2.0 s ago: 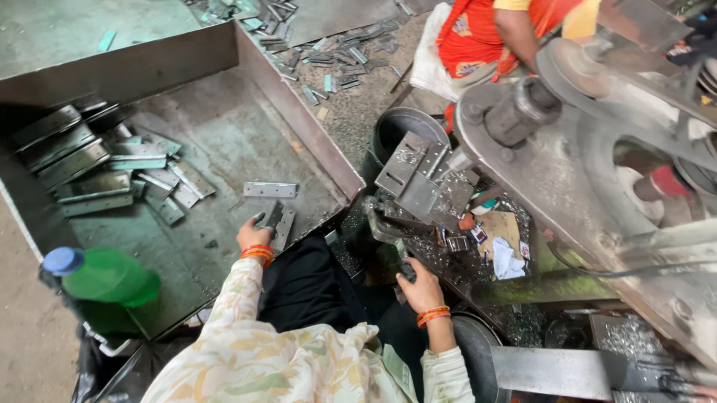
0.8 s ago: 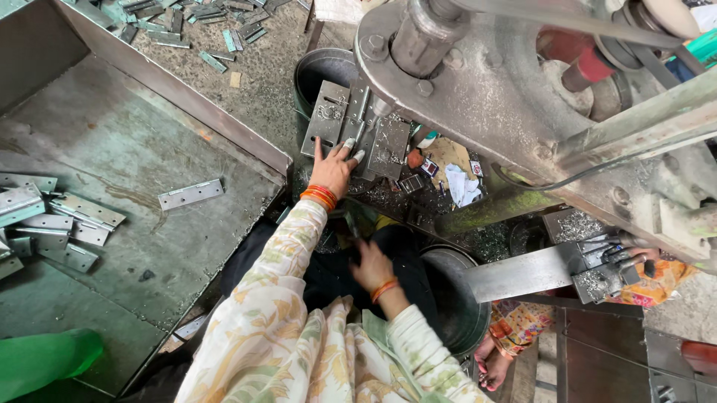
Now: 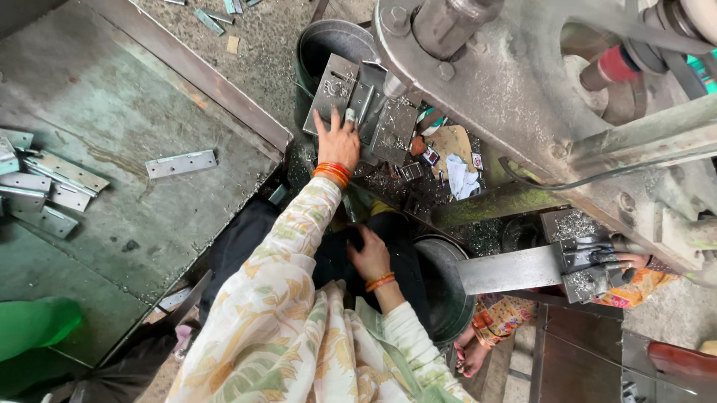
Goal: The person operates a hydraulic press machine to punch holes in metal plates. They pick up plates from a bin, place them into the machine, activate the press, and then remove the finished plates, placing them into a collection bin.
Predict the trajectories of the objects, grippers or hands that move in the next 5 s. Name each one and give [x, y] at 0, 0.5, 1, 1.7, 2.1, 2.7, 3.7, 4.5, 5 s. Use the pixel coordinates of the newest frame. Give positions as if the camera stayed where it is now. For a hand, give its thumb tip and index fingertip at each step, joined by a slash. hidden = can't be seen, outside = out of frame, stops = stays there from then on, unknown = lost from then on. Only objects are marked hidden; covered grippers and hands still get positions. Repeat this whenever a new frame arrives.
steel hinge plate: [364, 109] [365, 129] [364, 134] [362, 126] [364, 110] [366, 108] [370, 129] [365, 183] [366, 156]
metal machine lever with black grip: [355, 229] [361, 229] [360, 239] [354, 243] [358, 234] [358, 228] [359, 238] [369, 247] [369, 247]
left hand: [357, 132]/[353, 120] [355, 160]/[352, 147] [353, 166]/[352, 147] [351, 159]/[351, 143] [359, 143]/[359, 128] [357, 137]/[355, 128] [358, 159]/[356, 145] [347, 183]/[346, 171] [338, 163]/[338, 130]
right hand: [346, 243]/[357, 221] [355, 239]/[363, 220] [353, 249]/[361, 227] [345, 257]/[353, 235] [349, 244]/[356, 224] [353, 238]/[361, 217] [355, 250]/[362, 225] [379, 204]/[391, 181] [377, 184]/[381, 171]

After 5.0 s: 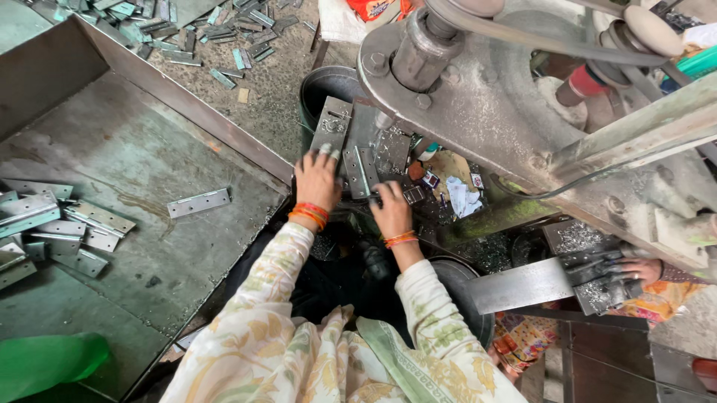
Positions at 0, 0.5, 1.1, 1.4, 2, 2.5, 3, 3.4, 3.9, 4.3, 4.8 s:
steel hinge plate: [361, 171] [360, 156] [356, 155] [359, 145] [363, 131] [361, 132] [365, 122] [367, 124] [359, 131] stops
steel hinge plate: [198, 203] [198, 203] [198, 203] [198, 203] [198, 203] [198, 203] [198, 203] [198, 203] [197, 204] [209, 225] [221, 253]
metal machine lever with black grip: [374, 257] [352, 244] [357, 243] [354, 259] [358, 239] [357, 260] [357, 247] [357, 263] [358, 231] [354, 233] [356, 243]
left hand: [335, 181]/[333, 150] [344, 185]/[345, 174] [346, 179]/[345, 170] [349, 167]/[348, 160] [354, 160]/[355, 150] [354, 168]/[354, 155] [358, 149]/[353, 145] [354, 160]/[354, 147] [217, 201]/[207, 175] [216, 215]/[214, 198] [223, 260]/[209, 235]
right hand: [374, 199]/[376, 186] [354, 264]/[359, 239] [355, 254]/[360, 235] [347, 273]/[354, 252] [356, 251]/[363, 232] [350, 273]/[354, 253] [352, 263]/[357, 243] [350, 277]/[353, 258] [354, 237]/[358, 221] [350, 239]/[353, 224] [352, 248]/[355, 233]

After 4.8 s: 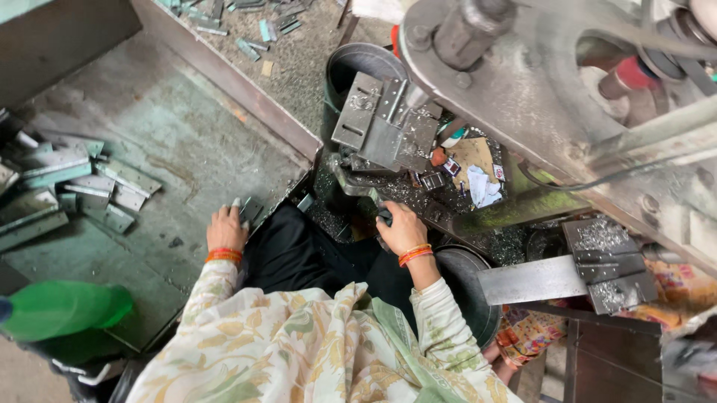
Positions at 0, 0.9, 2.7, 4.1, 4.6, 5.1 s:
steel hinge plate: [247, 214] [222, 198] stops
metal machine lever with black grip: [383, 214] [387, 210] [394, 239] stops
left hand: [249, 221]/[237, 194] [233, 211]/[223, 179] [327, 284]/[325, 257] [318, 280]/[319, 256] [332, 275]/[332, 250] [323, 281]/[323, 255]
right hand: [378, 219]/[383, 205] [384, 221]/[392, 206] outside outside outside outside

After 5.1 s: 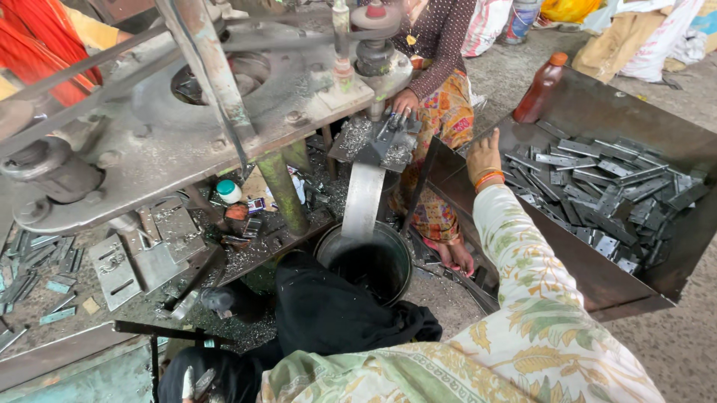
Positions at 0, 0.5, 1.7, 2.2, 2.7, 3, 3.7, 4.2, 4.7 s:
two-pronged wire hook: hidden hidden [113, 285] outside outside outside outside outside outside
left hand: [201, 384]/[175, 371] [216, 381]/[188, 366] outside outside outside outside outside outside outside
right hand: [466, 150]/[471, 138] [483, 138]/[486, 140] [214, 278]/[213, 285] outside outside outside outside outside outside

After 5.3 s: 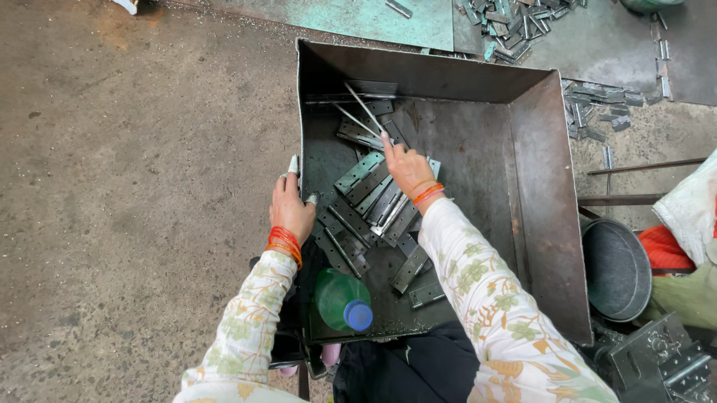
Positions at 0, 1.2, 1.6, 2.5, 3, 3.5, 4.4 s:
two-pronged wire hook: [363, 116] [371, 133] [410, 194] [395, 177] [486, 291] [363, 225] [476, 301]
pile of steel hinges: [370, 196] [370, 196] [383, 217] [388, 238] [390, 254] [386, 249] [424, 276]
left hand: [312, 199]/[293, 172] [312, 209]/[296, 184] [312, 212]/[295, 186] [308, 218]/[292, 188] [303, 227]/[282, 194] [305, 226]/[289, 193] [296, 228]/[283, 197]
right hand: [396, 152]/[379, 120] [391, 178]/[382, 141] [438, 251]/[424, 217] [428, 227]/[415, 192] [530, 354]/[522, 315] [406, 270]/[390, 242] [534, 355]/[514, 329]

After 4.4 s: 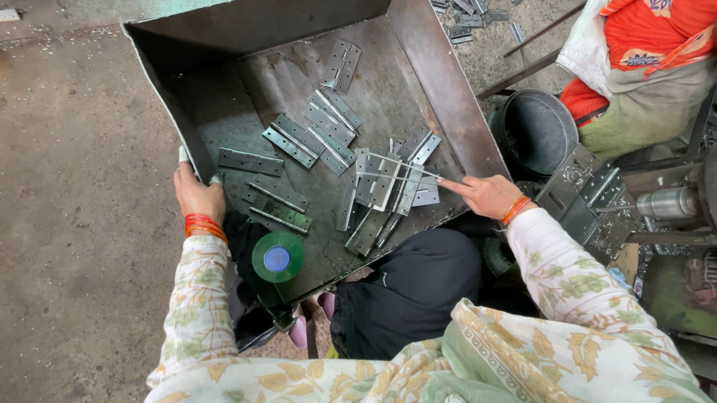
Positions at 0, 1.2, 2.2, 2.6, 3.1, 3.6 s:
two-pronged wire hook: [401, 171] [436, 172] [347, 135] [395, 163] [410, 172] [301, 226]
pile of steel hinges: [353, 174] [357, 179] [351, 189] [373, 197] [372, 213] [376, 203]
right hand: [462, 193]/[437, 178] [473, 203]/[458, 176] [394, 171]/[373, 148] [440, 205]/[423, 180] [455, 229]/[439, 198] [366, 245]/[336, 231]

